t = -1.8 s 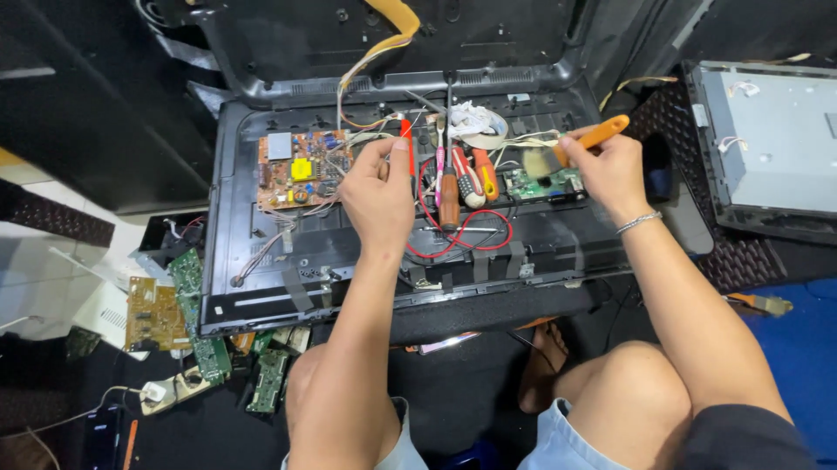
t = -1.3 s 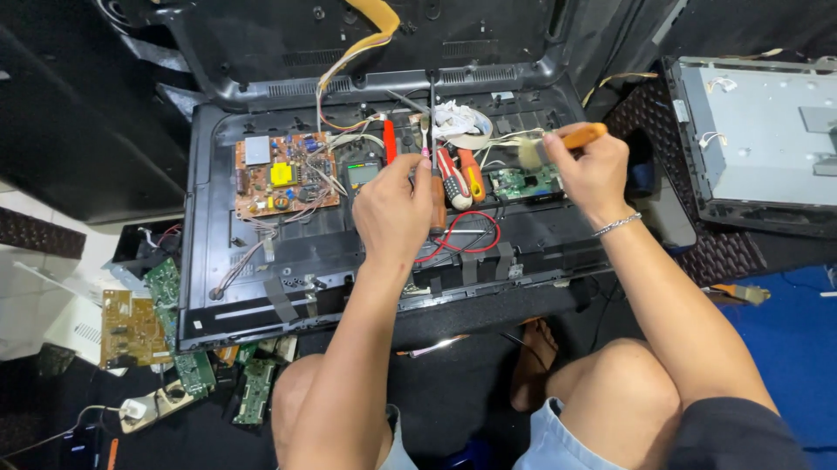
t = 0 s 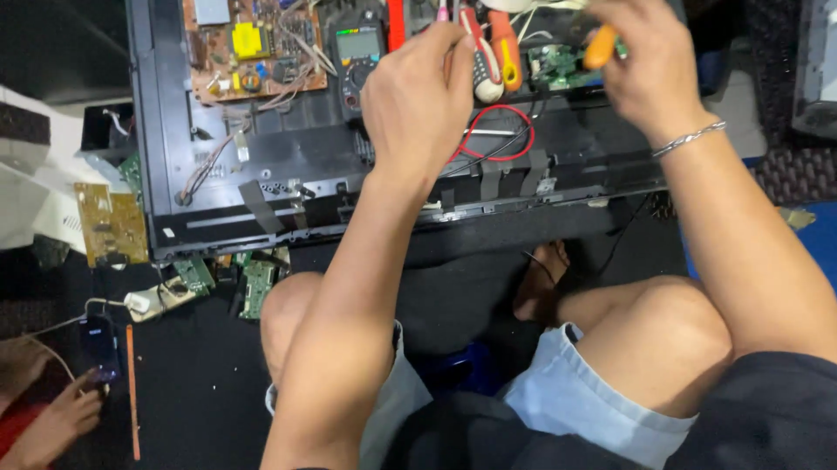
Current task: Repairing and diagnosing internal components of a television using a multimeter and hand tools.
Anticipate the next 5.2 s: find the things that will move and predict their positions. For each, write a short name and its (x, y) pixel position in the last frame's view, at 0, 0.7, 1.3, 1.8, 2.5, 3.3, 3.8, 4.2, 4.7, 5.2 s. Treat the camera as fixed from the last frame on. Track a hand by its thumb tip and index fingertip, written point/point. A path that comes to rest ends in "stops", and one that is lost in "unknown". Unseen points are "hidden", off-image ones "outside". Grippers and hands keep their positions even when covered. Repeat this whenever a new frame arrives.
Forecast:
orange-handled paintbrush: (602, 43) (579, 73) (579, 73) (579, 73) (587, 66) outside outside (736, 9) (695, 90) (736, 97)
left hand: (462, 47)/(462, 52) (468, 47)/(468, 48) (470, 51)/(467, 54) (481, 43)/(481, 25) (487, 56)/(483, 51) (475, 55)/(475, 54) (480, 57)/(479, 54) (475, 61)/(475, 61) stops
right hand: (606, 42)/(588, 16) (483, 314)/(471, 311) (454, 269)/(454, 266) (442, 278)/(449, 276) (604, 69)/(572, 46) outside outside (705, 45)/(719, 34) (680, 97)/(671, 82) (700, 133)/(713, 134)

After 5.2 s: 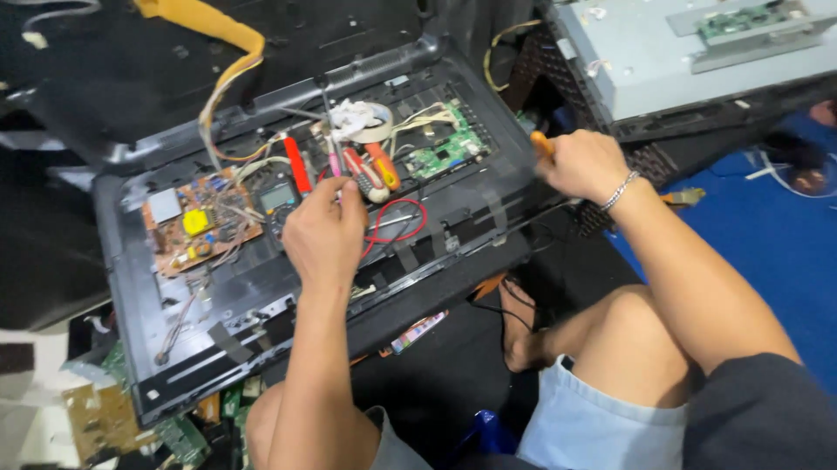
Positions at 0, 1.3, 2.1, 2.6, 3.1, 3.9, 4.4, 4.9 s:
orange-handled paintbrush: (543, 148) (499, 140) (505, 105) (472, 126) (457, 111) (355, 153) (394, 131) (449, 136)
long brown-handled screwdriver: (336, 146) (336, 146) (336, 146) (336, 146) (345, 189) (314, 170) (313, 172) (292, 192)
left hand: (349, 188)/(350, 189) (354, 187)/(357, 187) (354, 184)/(355, 183) (351, 186)/(353, 184) (341, 190)/(337, 188) (333, 218)/(309, 207) (327, 204)/(313, 208) (230, 178)/(254, 176)
right hand: (542, 175)/(554, 172) (493, 143)/(489, 131) (485, 117)/(484, 106) (461, 137)/(453, 122) (451, 144)/(447, 138) (361, 194)/(369, 177) (392, 156)/(395, 148) (459, 157)/(462, 140)

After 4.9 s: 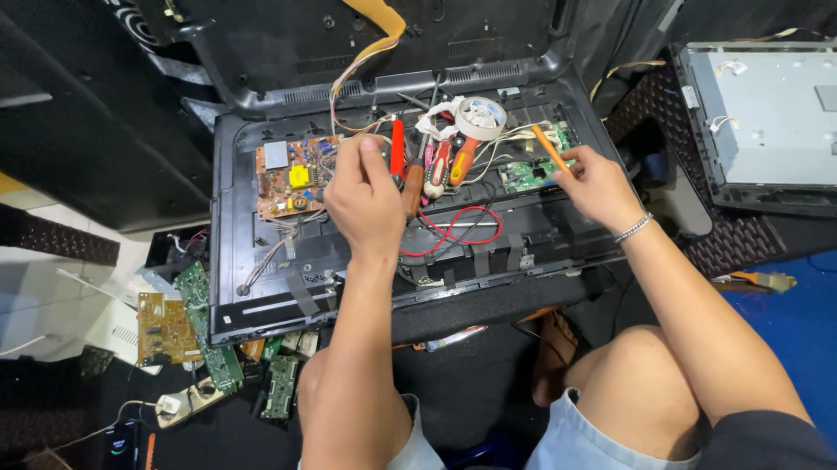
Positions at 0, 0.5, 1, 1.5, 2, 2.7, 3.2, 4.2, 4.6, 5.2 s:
orange-handled paintbrush: (555, 155) (527, 162) (488, 142) (488, 142) (488, 142) (495, 156) (493, 156) (427, 154) (425, 159) (426, 162)
long brown-handled screwdriver: (417, 170) (417, 170) (417, 170) (423, 151) (705, 43) (623, 87) (622, 90) (671, 39) (619, 42) (518, 74)
left hand: (365, 145)/(382, 149) (391, 149)/(397, 155) (356, 146)/(372, 144) (356, 146)/(371, 144) (419, 160)/(423, 164) (465, 194)/(459, 179) (473, 197)/(462, 183) (440, 170)/(431, 174) (442, 165)/(425, 165) (395, 145)/(402, 150)
right hand: (555, 177)/(562, 162) (524, 151)/(527, 149) (455, 190)/(436, 181) (412, 202)/(397, 185) outside (643, 33)/(646, 27) (633, 46)/(638, 37) outside (601, 19)/(639, 8) (501, 74)/(519, 61)

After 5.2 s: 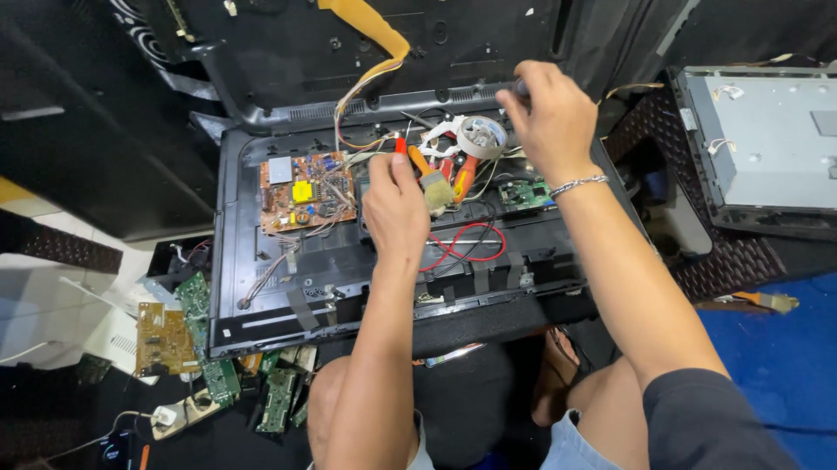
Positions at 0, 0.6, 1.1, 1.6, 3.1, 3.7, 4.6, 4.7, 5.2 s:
orange-handled paintbrush: (428, 176) (425, 177) (417, 166) (497, 142) (498, 156) (503, 144) (569, 128) (563, 135) (580, 147)
long brown-handled screwdriver: (517, 94) (443, 143) (430, 116) stops
left hand: (397, 160)/(403, 165) (351, 169)/(369, 167) (370, 169)/(380, 166) (387, 185)/(401, 171) (436, 177)/(446, 177) (443, 174)/(454, 179) (437, 172)/(441, 179) (434, 176)/(439, 179) (431, 182)/(436, 182)
right hand: (501, 93)/(519, 80) (438, 164)/(429, 140) (414, 190)/(432, 168) (514, 146)/(499, 129) (480, 160)/(480, 146) (500, 167)/(482, 149) (563, 113)/(534, 121) (543, 127)/(533, 140) (554, 145)/(555, 139)

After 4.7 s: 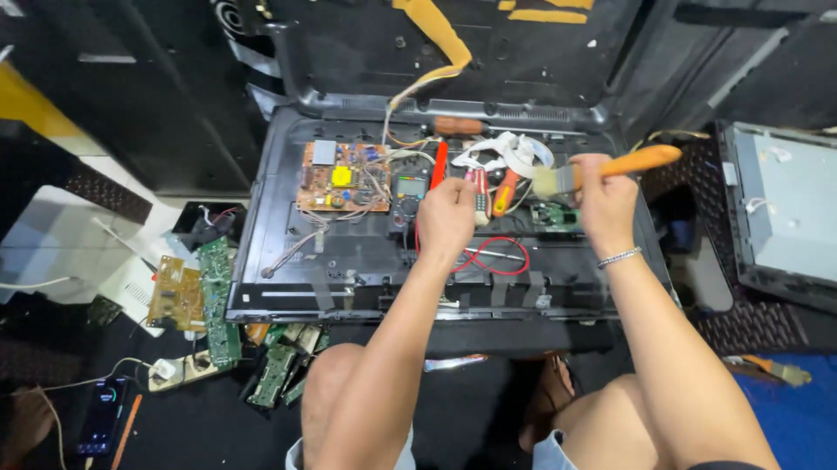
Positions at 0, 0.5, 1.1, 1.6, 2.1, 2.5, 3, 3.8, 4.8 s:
orange-handled paintbrush: (604, 168) (618, 182) (617, 197) (649, 185) (645, 170) (584, 196) (583, 207) stops
digital multimeter: (409, 202) (409, 202) (409, 202) (409, 202) (409, 202) (409, 202) (409, 189) (408, 165) (400, 158)
left hand: (471, 186)/(474, 190) (467, 191)/(471, 192) (467, 194)/(471, 194) (472, 193)/(475, 196) (470, 196)/(472, 197) (466, 189)/(472, 188) (434, 162)/(441, 153) (422, 181)/(401, 170) (424, 178)/(391, 152)
right hand: (586, 157)/(573, 168) (593, 176)/(594, 171) (595, 188)/(595, 181) (629, 167)/(622, 166) (624, 179)/(632, 175) (578, 192)/(596, 176) (500, 206)/(492, 214) (488, 188)/(488, 164) (459, 164)/(462, 140)

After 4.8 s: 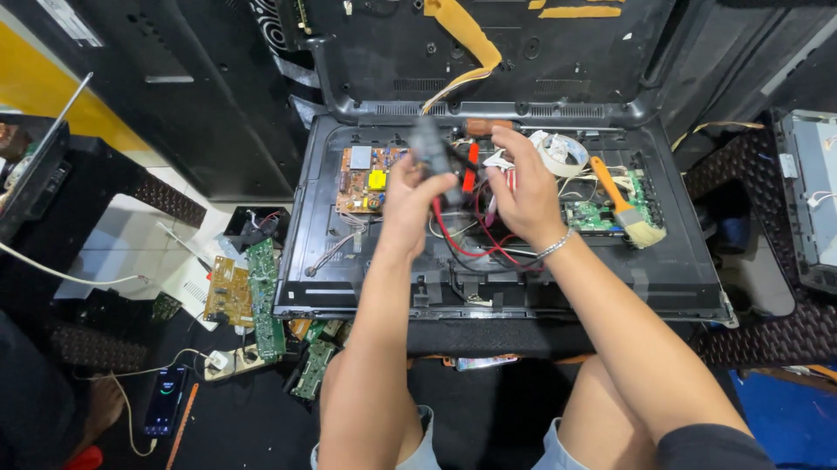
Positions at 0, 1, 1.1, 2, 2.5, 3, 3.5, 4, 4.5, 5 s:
digital multimeter: (434, 159) (420, 173) (431, 177) (447, 170) (442, 171) (446, 177) (445, 177) (449, 170) stops
red clamp probe: (471, 168) (501, 147) (495, 142) (508, 151) stops
slim silver metal tool: (521, 255) (521, 255) (521, 255) (521, 255) (521, 255) (521, 255) (521, 255) (521, 255) (533, 255) (516, 213)
left hand: (458, 178)/(425, 154) (454, 182)/(421, 158) (461, 187)/(429, 162) (453, 184)/(444, 163) (440, 187)/(427, 164) (445, 191)/(436, 169) (435, 174)/(426, 171) (473, 188)/(476, 174) (520, 261)/(522, 253) (515, 228)/(528, 209)
right hand: (493, 164)/(495, 141) (503, 175)/(503, 161) (490, 177)/(490, 164) (489, 199)/(488, 180) (493, 201)/(493, 180) (486, 203)/(486, 182) (494, 206)/(492, 185) (589, 203)/(590, 206) (568, 214)/(564, 208) (540, 230)/(526, 223)

